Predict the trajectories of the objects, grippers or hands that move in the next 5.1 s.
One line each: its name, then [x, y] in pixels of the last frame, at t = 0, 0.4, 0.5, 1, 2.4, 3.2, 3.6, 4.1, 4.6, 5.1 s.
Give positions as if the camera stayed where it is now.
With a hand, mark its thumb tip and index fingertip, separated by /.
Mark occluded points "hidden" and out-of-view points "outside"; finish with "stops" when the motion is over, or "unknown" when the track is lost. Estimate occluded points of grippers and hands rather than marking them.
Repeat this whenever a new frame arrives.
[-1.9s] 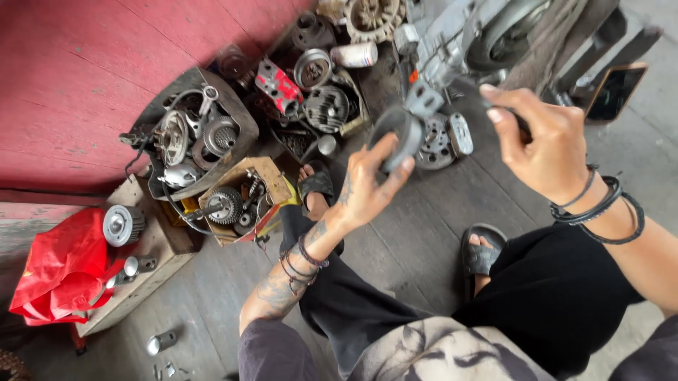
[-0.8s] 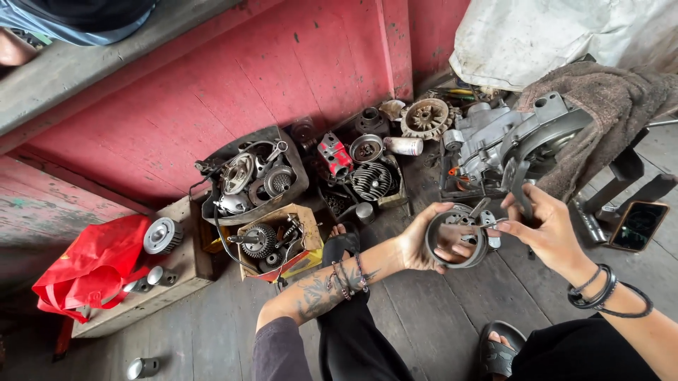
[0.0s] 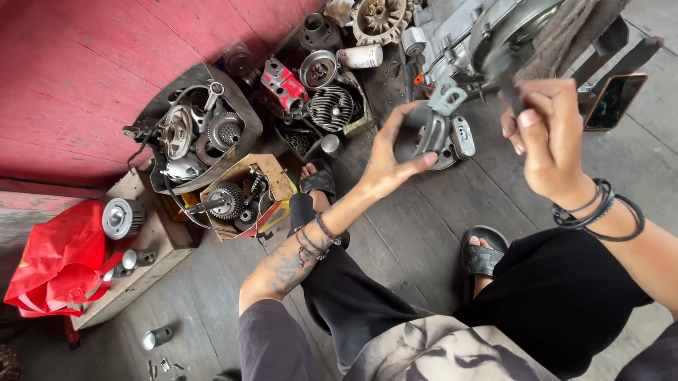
rubber-lined metal ring clamp: [423, 134] [417, 137] [417, 136] [411, 136] [401, 133] [407, 133] [409, 137] [403, 126] [401, 129] [413, 158]
black-handled wire brush: [511, 93] [480, 114] [476, 111] [472, 120] [499, 117] [466, 120] [474, 112] [469, 120] [478, 100] [466, 129]
left hand: [436, 154]/[425, 108] [439, 153]/[415, 118] [439, 154]/[416, 120] [432, 151]/[413, 119] [414, 138]/[408, 110] [432, 136]/[416, 109] [434, 139]/[413, 109] [426, 127]/[394, 85] [426, 132]/[402, 98] [400, 138]/[439, 139]
right hand: [525, 110]/[517, 96] [505, 120]/[499, 133] [498, 128]/[488, 139] [496, 129]/[491, 136] [513, 128]/[523, 111] [487, 142]/[479, 144] [494, 136]/[483, 140] [508, 127]/[493, 123] [508, 119]/[494, 112] [512, 127]/[496, 122]

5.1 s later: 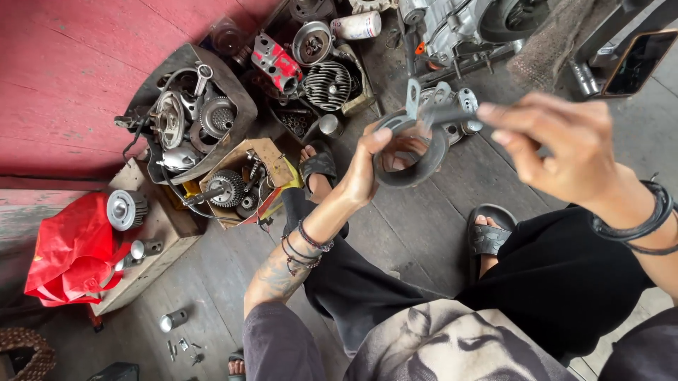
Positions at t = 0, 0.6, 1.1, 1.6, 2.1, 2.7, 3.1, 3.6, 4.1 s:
rubber-lined metal ring clamp: [407, 150] [414, 160] [403, 130] [414, 122] [459, 125] [437, 118] [434, 126] [433, 118] [443, 127]
black-handled wire brush: [466, 114] [525, 80] [521, 101] [469, 138] [490, 93] [475, 98] [476, 104] [492, 98] [477, 121]
left hand: [392, 130]/[436, 127] [406, 141]/[443, 146] [390, 128]/[416, 99] [403, 118]/[410, 88] [405, 112]/[405, 96] [440, 127]/[425, 142] [427, 124]/[409, 147] [441, 144]/[432, 145] [444, 146]/[430, 161]
right hand: [518, 111]/[500, 106] [548, 99]/[522, 87] [527, 107]/[532, 73] [448, 163]/[459, 148] [477, 121]/[479, 130] [473, 118]/[455, 111] [466, 126]/[462, 124] [469, 132]/[472, 117] [456, 145]/[466, 142]

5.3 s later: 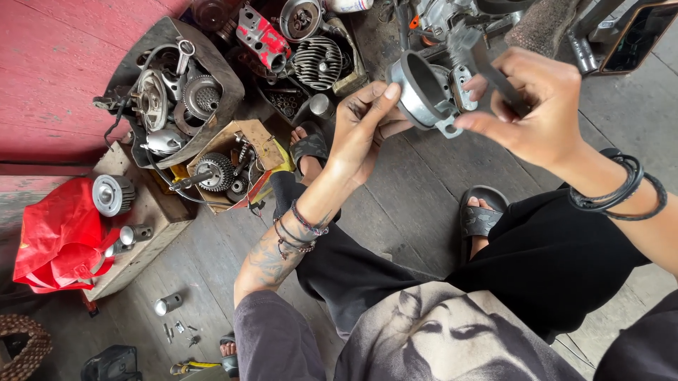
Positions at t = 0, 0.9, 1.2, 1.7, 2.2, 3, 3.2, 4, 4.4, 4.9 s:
rubber-lined metal ring clamp: [420, 92] [450, 117] [466, 127] [462, 145] [433, 67] [458, 66] [457, 61] [404, 95] [420, 114] [420, 133]
black-handled wire brush: [498, 83] [478, 121] [486, 164] [463, 188] outside [533, 69] [516, 81] [498, 65] [515, 57] [494, 66]
left hand: [396, 89]/[399, 106] [425, 141]/[452, 124] [415, 162]/[443, 143] [409, 173]/[427, 167] [386, 97]/[417, 53] [422, 102]/[430, 55] [403, 85]/[446, 63] [419, 146]/[430, 72] [437, 127]/[441, 54] [428, 118]/[437, 65]
right hand: [459, 126]/[473, 108] [452, 144]/[478, 155] [460, 168]/[457, 172] [491, 181]/[454, 178] [520, 125]/[507, 116] [450, 113]/[455, 107] [459, 109]/[464, 116] [464, 89]/[469, 94] [471, 90]/[460, 85] [455, 100]/[461, 100]

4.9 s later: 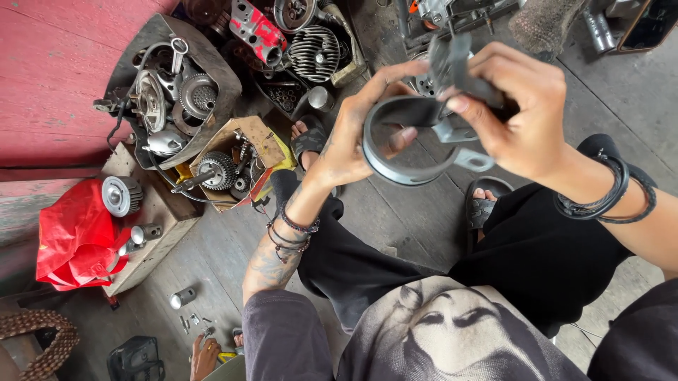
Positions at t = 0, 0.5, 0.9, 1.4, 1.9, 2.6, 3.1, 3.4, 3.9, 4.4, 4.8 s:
rubber-lined metal ring clamp: [408, 140] [369, 58] [392, 69] [393, 86] [406, 129] [432, 122] [434, 119] [433, 124] [434, 129] [447, 112] [442, 103]
black-handled wire brush: [471, 85] [492, 42] [467, 60] [461, 93] [456, 125] [448, 182] stops
left hand: [414, 126]/[424, 67] [375, 84]/[393, 79] [387, 94]/[386, 98] [404, 120]/[416, 93] [419, 178]/[429, 157] [431, 168]/[434, 152] [425, 160]/[419, 160] [422, 153]/[422, 147] [416, 138]/[429, 137] [435, 157]/[435, 119] [403, 117]/[423, 100]
right hand: [445, 104]/[452, 102] [446, 95]/[460, 58] [439, 105]/[466, 99] [472, 90]/[464, 114] [425, 158]/[421, 163] [440, 150]/[456, 136] [449, 126]/[461, 124] [452, 124]/[451, 126] [448, 117]/[441, 116] [455, 136]/[461, 119] [443, 152]/[440, 131]

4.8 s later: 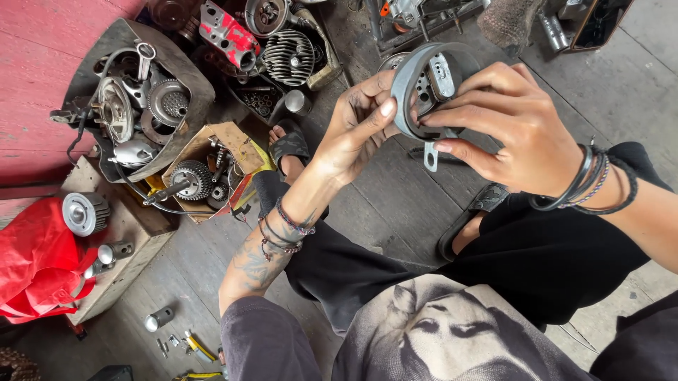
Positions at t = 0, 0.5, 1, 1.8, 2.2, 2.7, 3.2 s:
rubber-lined metal ring clamp: [432, 91] [442, 94] [429, 97] [425, 88] [430, 87] [430, 116] [428, 123]
left hand: [396, 105]/[413, 89] [399, 103]/[426, 101] [448, 145]/[431, 85] [425, 137]/[413, 65] [419, 131]/[422, 63] [421, 130]/[421, 110] [430, 144]/[418, 131]
right hand: [435, 140]/[431, 120] [436, 139]/[427, 125] [441, 121]/[447, 123] [437, 123]/[438, 121] [446, 135]/[433, 127] [439, 146]/[433, 145] [443, 161]/[436, 136]

